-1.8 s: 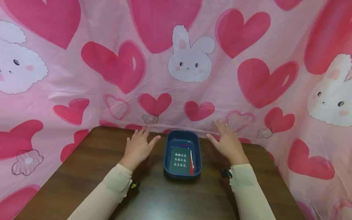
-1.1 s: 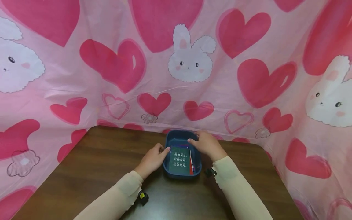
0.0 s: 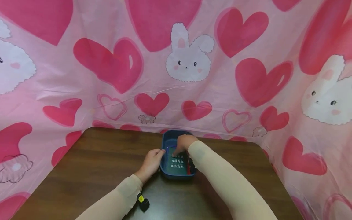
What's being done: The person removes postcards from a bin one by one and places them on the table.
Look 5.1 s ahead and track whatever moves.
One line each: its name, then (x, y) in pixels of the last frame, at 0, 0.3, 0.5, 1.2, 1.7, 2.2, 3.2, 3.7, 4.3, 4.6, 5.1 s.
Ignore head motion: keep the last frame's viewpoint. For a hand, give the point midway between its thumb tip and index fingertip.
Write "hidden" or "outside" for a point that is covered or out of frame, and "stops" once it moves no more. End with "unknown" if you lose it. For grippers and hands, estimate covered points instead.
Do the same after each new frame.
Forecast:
green postcard with white text: (177, 162) (180, 162) (178, 159) (195, 144) (209, 147) (213, 154) (217, 155) stops
left hand: (162, 156) (163, 156) (163, 156) (162, 152) (163, 146) (165, 148) (163, 149) stops
right hand: (176, 154) (177, 154) (178, 150) (197, 134) (211, 139) (210, 147) (206, 141) (187, 141) (181, 149) stops

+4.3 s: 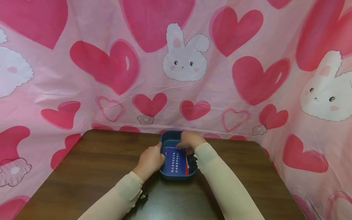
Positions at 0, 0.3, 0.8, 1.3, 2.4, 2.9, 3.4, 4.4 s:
blue postcard with white text: (175, 161) (176, 161) (177, 161) (182, 153) (208, 142) (212, 148) (211, 154) (210, 153)
right hand: (179, 150) (177, 151) (177, 151) (180, 142) (209, 133) (214, 139) (214, 147) (210, 139)

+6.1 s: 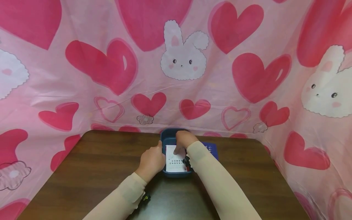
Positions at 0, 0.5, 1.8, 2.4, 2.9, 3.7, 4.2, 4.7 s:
white postcard with small dark text: (176, 159) (178, 155) (204, 140) (213, 145) (215, 150) (211, 153) (207, 154) (208, 153)
right hand: (175, 149) (176, 144) (205, 128) (214, 135) (216, 142) (213, 147) (208, 146) (210, 144)

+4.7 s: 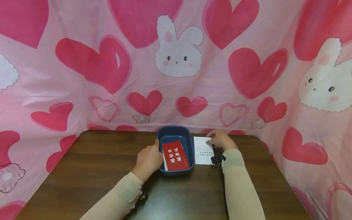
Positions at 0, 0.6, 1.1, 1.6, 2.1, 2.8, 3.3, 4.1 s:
red postcard with large white characters: (175, 156) (175, 156) (175, 156) (175, 156) (175, 157) (179, 150) (190, 139) (211, 145)
right hand: (208, 142) (209, 143) (196, 132) (171, 137) (171, 143) (177, 138) (193, 128) (213, 135)

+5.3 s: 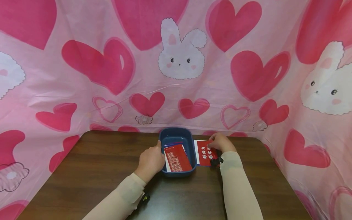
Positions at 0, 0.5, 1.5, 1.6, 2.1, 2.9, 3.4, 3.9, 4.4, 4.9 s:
red postcard with small white text: (178, 158) (178, 158) (178, 158) (178, 158) (175, 159) (177, 157) (180, 146) (202, 139) (213, 146) (211, 152)
right hand: (209, 146) (209, 144) (180, 136) (178, 137) (174, 147) (178, 143) (183, 131) (203, 125) (213, 135) (213, 142)

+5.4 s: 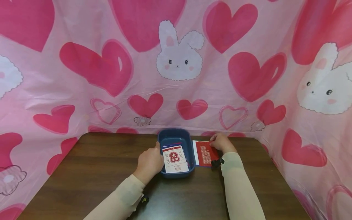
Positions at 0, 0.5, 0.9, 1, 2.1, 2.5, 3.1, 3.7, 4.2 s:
white Good Luck postcard with red emblem: (175, 159) (175, 159) (175, 159) (175, 159) (174, 160) (174, 159) (179, 148) (198, 143) (210, 144)
right hand: (211, 145) (207, 136) (194, 133) (187, 133) (175, 152) (177, 148) (181, 134) (197, 128) (210, 131)

